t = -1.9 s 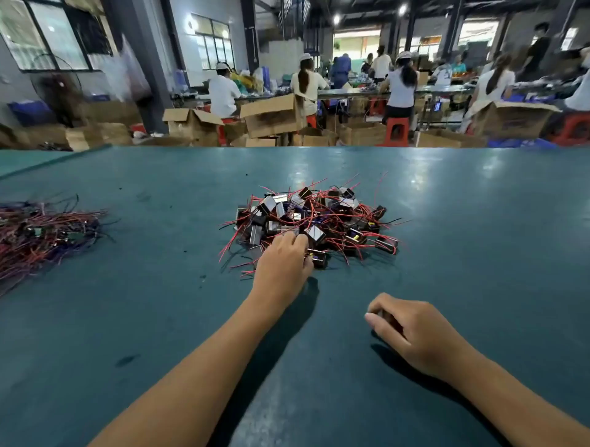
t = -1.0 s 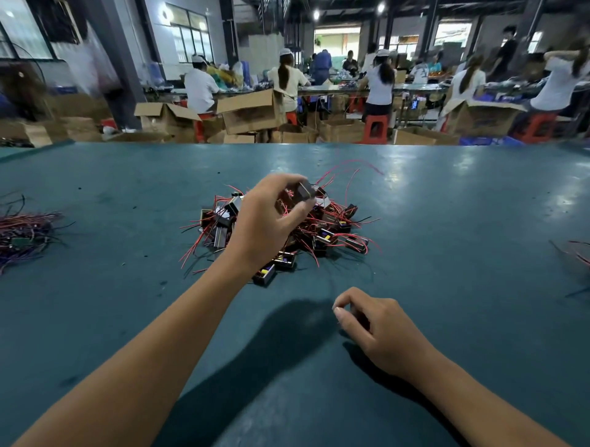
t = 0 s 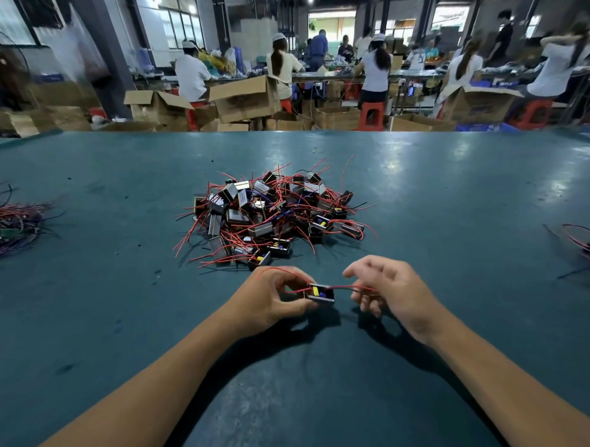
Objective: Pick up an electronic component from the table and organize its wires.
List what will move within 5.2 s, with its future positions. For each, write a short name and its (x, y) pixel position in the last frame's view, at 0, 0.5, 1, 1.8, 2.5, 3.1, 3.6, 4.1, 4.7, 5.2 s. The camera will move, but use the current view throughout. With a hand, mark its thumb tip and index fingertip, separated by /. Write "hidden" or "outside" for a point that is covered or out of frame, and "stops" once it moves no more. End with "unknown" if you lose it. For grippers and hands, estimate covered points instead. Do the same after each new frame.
small black electronic module with red and black wires: (321, 293) (316, 310) (319, 312) (318, 304) (308, 300) (301, 298) (294, 300) (292, 290) (296, 286) (295, 319)
small black electronic module with red and black wires: hidden hidden hidden hidden hidden hidden hidden hidden (334, 195) (384, 300)
left hand: (317, 305)/(316, 292) (256, 252)/(277, 253) (311, 305)/(325, 298) (321, 311)/(317, 295) (311, 297)/(308, 300) (297, 294)/(308, 291) (294, 294)/(300, 295) (289, 287)/(298, 282) (299, 288)/(300, 280) (300, 311)/(295, 308)
right hand: (352, 265)/(345, 278) (342, 300)/(340, 296) (342, 296)/(341, 299) (338, 301)/(337, 302) (332, 301)/(335, 307) (335, 298)/(337, 305) (349, 282)/(346, 286) (320, 216)/(337, 211) (332, 202)/(340, 188) (382, 312)/(386, 294)

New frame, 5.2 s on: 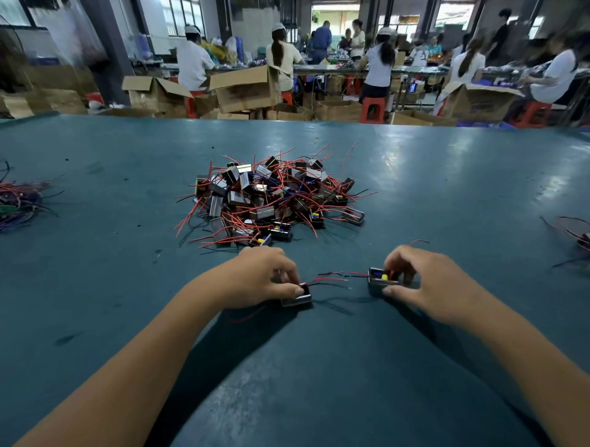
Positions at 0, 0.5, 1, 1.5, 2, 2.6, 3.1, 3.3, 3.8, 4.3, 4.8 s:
small black electronic module with red and black wires: (297, 295) (294, 291) (291, 291) (292, 290) (289, 293) (284, 294) (286, 294) (289, 294) (295, 297) (307, 302) (308, 303)
small black electronic module with red and black wires: (383, 281) (382, 284) (373, 288) (376, 289) (398, 285) hidden hidden hidden (384, 286) (384, 287) (387, 290)
left hand: (301, 290)/(295, 288) (316, 249)/(322, 248) (313, 268)/(314, 265) (297, 260)/(305, 259) (278, 257)/(297, 257) (302, 277)/(302, 275) (307, 276)/(305, 279) (310, 276)/(308, 279) (323, 278)/(315, 289) (340, 282)/(332, 283) (344, 288)/(334, 289)
right hand: (381, 293)/(386, 275) (358, 272)/(355, 264) (348, 291)/(350, 274) (370, 279)/(365, 260) (383, 291)/(373, 266) (334, 297)/(339, 297) (334, 293)/(340, 296) (333, 297)/(339, 294) (344, 277)/(352, 287) (345, 278)/(343, 271) (351, 279)/(349, 272)

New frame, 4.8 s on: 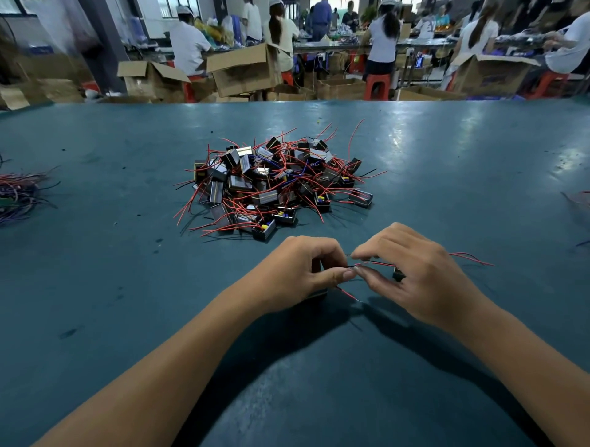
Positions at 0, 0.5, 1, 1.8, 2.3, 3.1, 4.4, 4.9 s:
small black electronic module with red and black wires: (315, 289) (315, 290) (313, 289) (303, 286) (312, 292) (309, 288) (318, 292) (320, 292)
small black electronic module with red and black wires: (399, 274) (401, 273) (404, 271) (381, 264) hidden hidden hidden hidden
left hand: (353, 273)/(342, 274) (353, 271)/(346, 270) (349, 268)/(342, 271) (333, 255)/(326, 247) (345, 260)/(338, 266) (336, 251)/(332, 253) (344, 253)/(343, 261) (342, 249)/(343, 246)
right hand: (360, 263)/(358, 256) (362, 262)/(364, 262) (368, 263)/(372, 266) (352, 256)/(354, 261) (349, 260)/(348, 261) (364, 253)/(363, 259) (353, 250)/(354, 256) (353, 255)/(354, 259)

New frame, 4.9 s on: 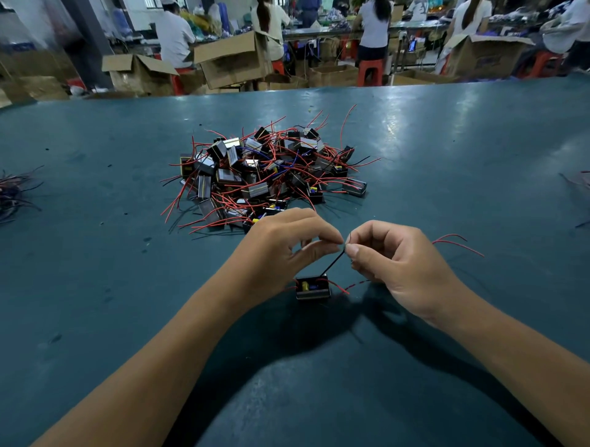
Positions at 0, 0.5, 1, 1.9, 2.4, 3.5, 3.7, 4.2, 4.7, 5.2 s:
small black electronic module with red and black wires: (313, 288) (314, 290) (316, 288) (322, 291) (322, 300) (327, 311) stops
left hand: (334, 241)/(336, 239) (342, 243)/(339, 246) (341, 251)/(337, 252) (343, 252)/(340, 253) (335, 243)/(343, 246) (342, 263)/(344, 259) (342, 260)/(336, 260) (333, 242)/(329, 259) (335, 259)/(337, 252) (339, 256)/(332, 261)
right hand: (346, 248)/(347, 252) (344, 248)/(349, 254) (355, 242)/(347, 242) (348, 241)/(350, 245) (345, 262)/(343, 264) (347, 270)/(346, 276) (339, 265)/(344, 271) (339, 262)/(347, 267) (340, 268)/(342, 272) (340, 264)/(346, 268)

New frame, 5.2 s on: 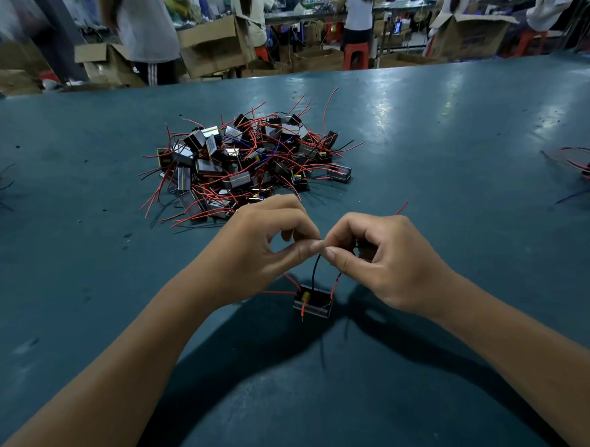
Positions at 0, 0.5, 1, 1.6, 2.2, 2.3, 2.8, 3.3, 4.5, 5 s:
small black electronic module with red and black wires: (313, 301) (314, 301) (318, 297) (318, 296) (317, 294) (317, 294) (318, 294) (318, 285) (315, 276) (315, 276)
left hand: (322, 243)/(316, 247) (313, 240)/(306, 260) (310, 244)/(319, 231) (315, 246)/(321, 230) (314, 236)/(312, 237) (314, 235)/(311, 238) (317, 249)/(311, 256) (315, 244)/(319, 245) (317, 239)/(331, 222) (316, 239)/(332, 224)
right hand: (324, 251)/(330, 254) (320, 250)/(322, 251) (326, 248)/(330, 251) (324, 249)/(330, 254) (323, 250)/(327, 254) (323, 251)/(327, 254) (321, 252)/(323, 253) (325, 241)/(331, 248) (332, 233)/(337, 214) (332, 234)/(340, 228)

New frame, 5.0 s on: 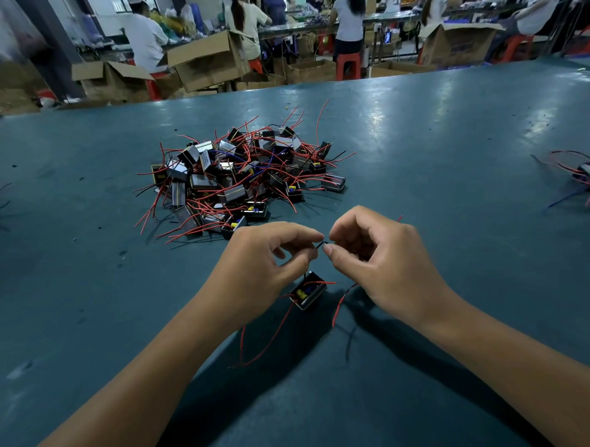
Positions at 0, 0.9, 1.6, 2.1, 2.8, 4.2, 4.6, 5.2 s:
small black electronic module with red and black wires: (308, 290) (294, 291) (276, 291) stops
left hand: (309, 252)/(324, 237) (288, 223)/(284, 224) (314, 266)/(307, 275) (308, 259)/(306, 267) stops
right hand: (325, 247)/(332, 241) (356, 222)/(352, 219) (326, 288)/(320, 290) (329, 255)/(328, 262) (323, 252)/(320, 255) (327, 242)/(328, 251) (324, 248)/(323, 258) (330, 240)/(329, 248)

